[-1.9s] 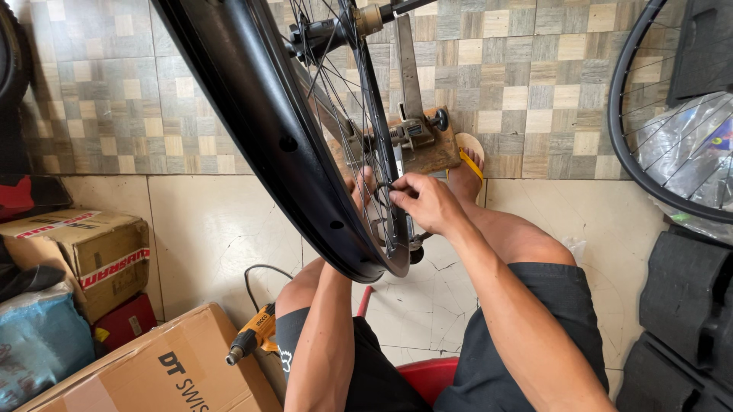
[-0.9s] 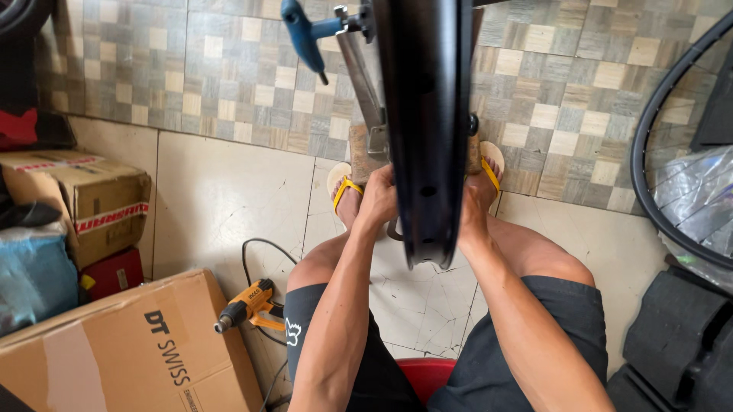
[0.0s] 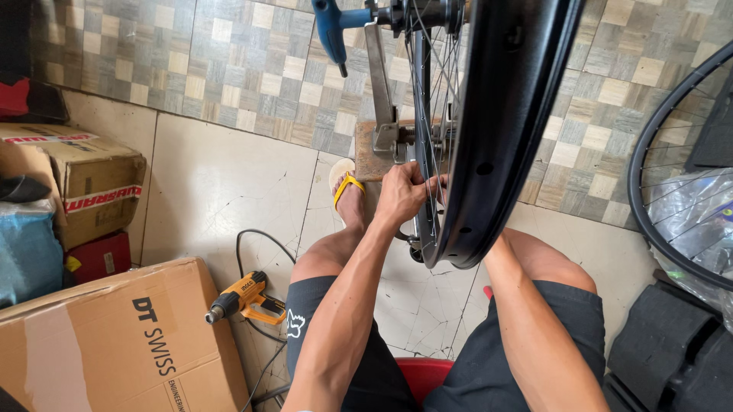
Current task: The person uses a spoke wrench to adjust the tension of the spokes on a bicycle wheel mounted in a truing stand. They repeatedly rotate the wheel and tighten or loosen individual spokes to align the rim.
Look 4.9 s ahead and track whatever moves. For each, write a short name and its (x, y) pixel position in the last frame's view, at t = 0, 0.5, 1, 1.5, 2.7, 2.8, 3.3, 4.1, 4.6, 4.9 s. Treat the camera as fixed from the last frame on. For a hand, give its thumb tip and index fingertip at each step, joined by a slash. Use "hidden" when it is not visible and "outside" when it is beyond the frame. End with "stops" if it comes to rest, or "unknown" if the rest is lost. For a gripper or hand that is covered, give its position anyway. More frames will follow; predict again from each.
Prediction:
black spoked bicycle wheel: (487, 114) (434, 102) (397, 75) (405, 42) (482, 180) (479, 172) (473, 153) (479, 177) (471, 150) (473, 160)
small black spoke wrench: hidden (471, 180) (497, 190) (528, 268) (500, 313) stops
left hand: (442, 178)/(413, 190) (412, 166)/(423, 166) (439, 173)/(431, 157) (416, 158)/(412, 146) (473, 174)/(460, 148) (468, 174)/(454, 153) (449, 233)/(442, 215) (469, 222)/(443, 184) (446, 241)/(437, 223) (461, 247)/(442, 218)
right hand: (437, 189)/(438, 185) (457, 173)/(459, 173) (495, 200)/(497, 197) (527, 282)/(536, 271) (501, 324)/(509, 312) stops

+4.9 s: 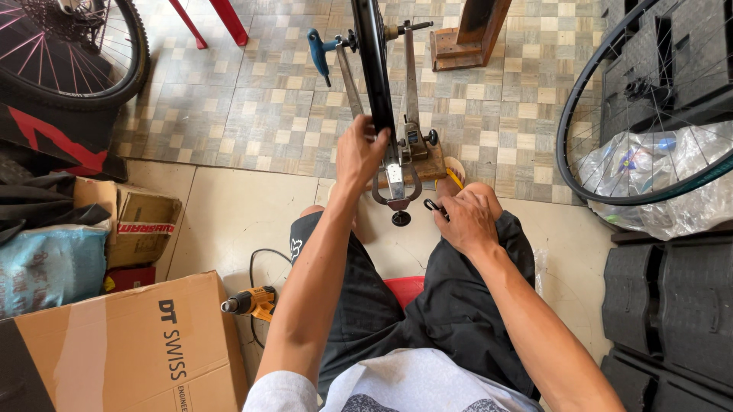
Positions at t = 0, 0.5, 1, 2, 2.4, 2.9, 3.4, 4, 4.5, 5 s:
black spoked bicycle wheel: (376, 71) (375, 69) (375, 67) (375, 67) (376, 70) (376, 73) (378, 86) (381, 83) (367, 89) (343, 104)
small black spoke wrench: (433, 206) (433, 206) (432, 206) (433, 206) (433, 207) (432, 208) (433, 209) (432, 207) (419, 146) (398, 155)
left hand: (384, 130)/(375, 122) (380, 134)/(375, 128) (375, 113)/(370, 107) (373, 106)/(370, 102) (370, 88)/(365, 83) (372, 86)/(365, 85) (377, 111)/(372, 111) (383, 106)/(372, 111) (359, 147)/(360, 148) (384, 156)/(384, 160)
right hand: (435, 214)/(440, 207) (435, 214)/(440, 208) (435, 213)/(440, 207) (434, 214)/(440, 209) (434, 214)/(439, 207) (433, 214)/(439, 207) (434, 215)/(440, 209) (434, 215)/(440, 211) (420, 149)/(425, 151) (399, 157)/(403, 162)

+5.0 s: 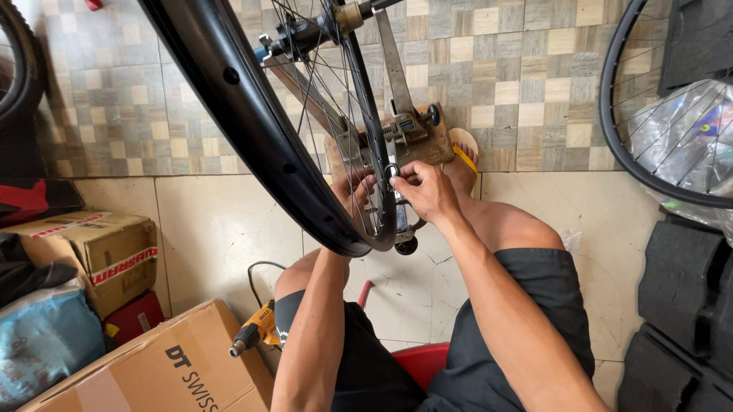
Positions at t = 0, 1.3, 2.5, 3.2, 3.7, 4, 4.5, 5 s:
black spoked bicycle wheel: (295, 112) (303, 117) (308, 120) (311, 120) (310, 118) (309, 117) (312, 122) (358, 125)
small black spoke wrench: (392, 174) (385, 182) (392, 192) (388, 194) (389, 191) (394, 181) (389, 181) (408, 187)
left hand: (372, 177)/(372, 173) (380, 172)/(371, 184) (390, 181)/(379, 194) (389, 186)/(381, 192) (384, 181)/(379, 192) (376, 174)/(379, 176) (379, 178)/(378, 181) (384, 185)/(384, 183)
right hand: (393, 180)/(400, 179) (388, 184)/(387, 180) (392, 196)/(388, 191) (390, 200)/(393, 196) (391, 195)/(390, 193) (396, 187)/(403, 185) (388, 188)/(397, 186) (389, 192)/(390, 183)

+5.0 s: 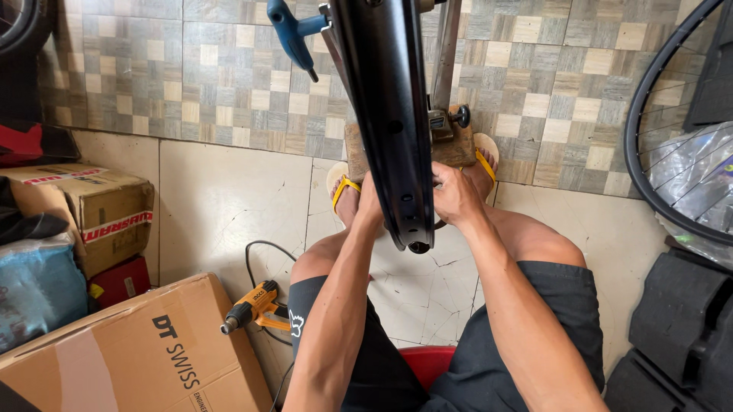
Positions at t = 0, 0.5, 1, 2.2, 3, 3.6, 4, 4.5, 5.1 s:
black spoked bicycle wheel: (389, 109) (449, 103) (450, 102) (413, 132) (408, 108) (401, 95) stops
small black spoke wrench: (435, 181) hidden hidden (513, 272) (501, 269) stops
left hand: (406, 175)/(405, 173) (404, 150)/(403, 151) (427, 172)/(415, 157) (389, 160)/(389, 120) (401, 197)/(393, 175) (427, 218)/(403, 187) (413, 214)/(400, 191) (410, 211)/(393, 181) (401, 193)/(396, 179)
right hand: (416, 184)/(416, 174) (441, 168)/(435, 165) (449, 172)/(457, 164) (501, 282)/(514, 271) (498, 285)/(509, 271) stops

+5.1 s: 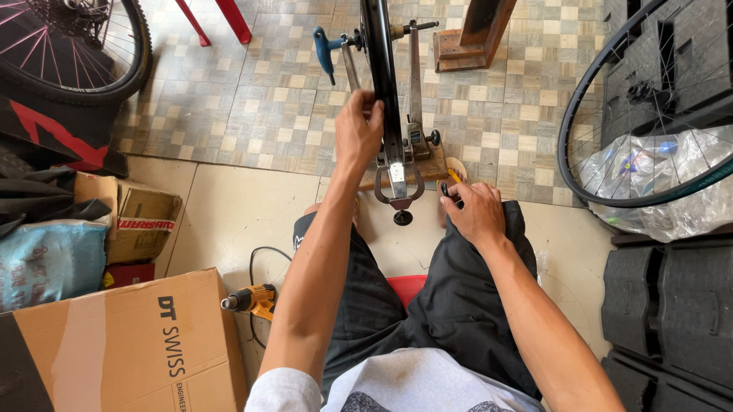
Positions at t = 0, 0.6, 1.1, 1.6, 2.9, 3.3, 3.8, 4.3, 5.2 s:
black spoked bicycle wheel: (383, 71) (384, 74) (382, 80) (358, 91) (358, 93) (359, 91) (357, 96) (357, 97) (379, 93)
small black spoke wrench: (446, 190) (445, 190) (427, 144) (407, 151) (405, 157) (405, 153) (404, 156) (407, 155) (424, 150)
left hand: (379, 102)/(377, 102) (375, 71)/(371, 70) (370, 127)/(371, 133) (396, 153)/(394, 156) (406, 156)/(388, 164) (389, 141)/(385, 154) (396, 150)/(394, 156) (402, 157)/(388, 167) (402, 149)/(396, 158)
right hand: (443, 200)/(451, 195) (443, 200)/(451, 196) (427, 150)/(433, 151) (409, 153)/(414, 159) (404, 157)/(404, 157) (408, 154)/(410, 157) (403, 160)/(409, 163) (405, 155)/(403, 155) (425, 155)/(429, 156)

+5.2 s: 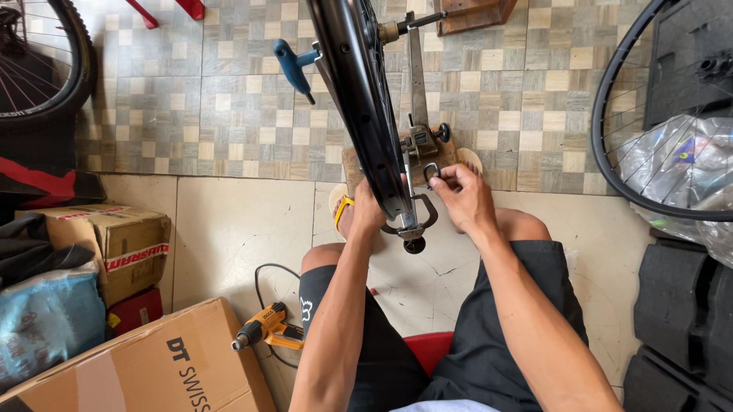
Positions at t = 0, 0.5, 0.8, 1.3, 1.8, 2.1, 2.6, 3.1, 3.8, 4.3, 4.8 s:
black spoked bicycle wheel: (364, 103) (363, 98) (345, 83) (331, 90) (330, 92) (333, 90) (335, 88) (336, 88) (344, 86) (390, 127) (391, 149)
small black spoke wrench: (432, 173) (449, 197) (418, 176) (411, 172) (414, 174) (415, 178) (408, 180) (407, 178) (409, 178) (467, 188) (485, 240)
left hand: (403, 176)/(397, 181) (393, 178)/(395, 173) (398, 169)/(396, 165) (402, 164)/(402, 162) (409, 167)/(400, 177) (415, 163)/(399, 180) (389, 159)/(392, 163) (394, 163)/(395, 176) (401, 176)/(384, 187) (356, 165)/(361, 146) (387, 147)/(373, 132)
right hand: (433, 181)/(439, 178) (453, 209)/(458, 204) (418, 183)/(424, 181) (409, 179)/(417, 177) (412, 180)/(417, 180) (414, 180)/(413, 178) (409, 185)/(411, 184) (408, 186)/(414, 183) (411, 183)/(410, 178) (472, 199)/(478, 191) (487, 252)/(494, 241)

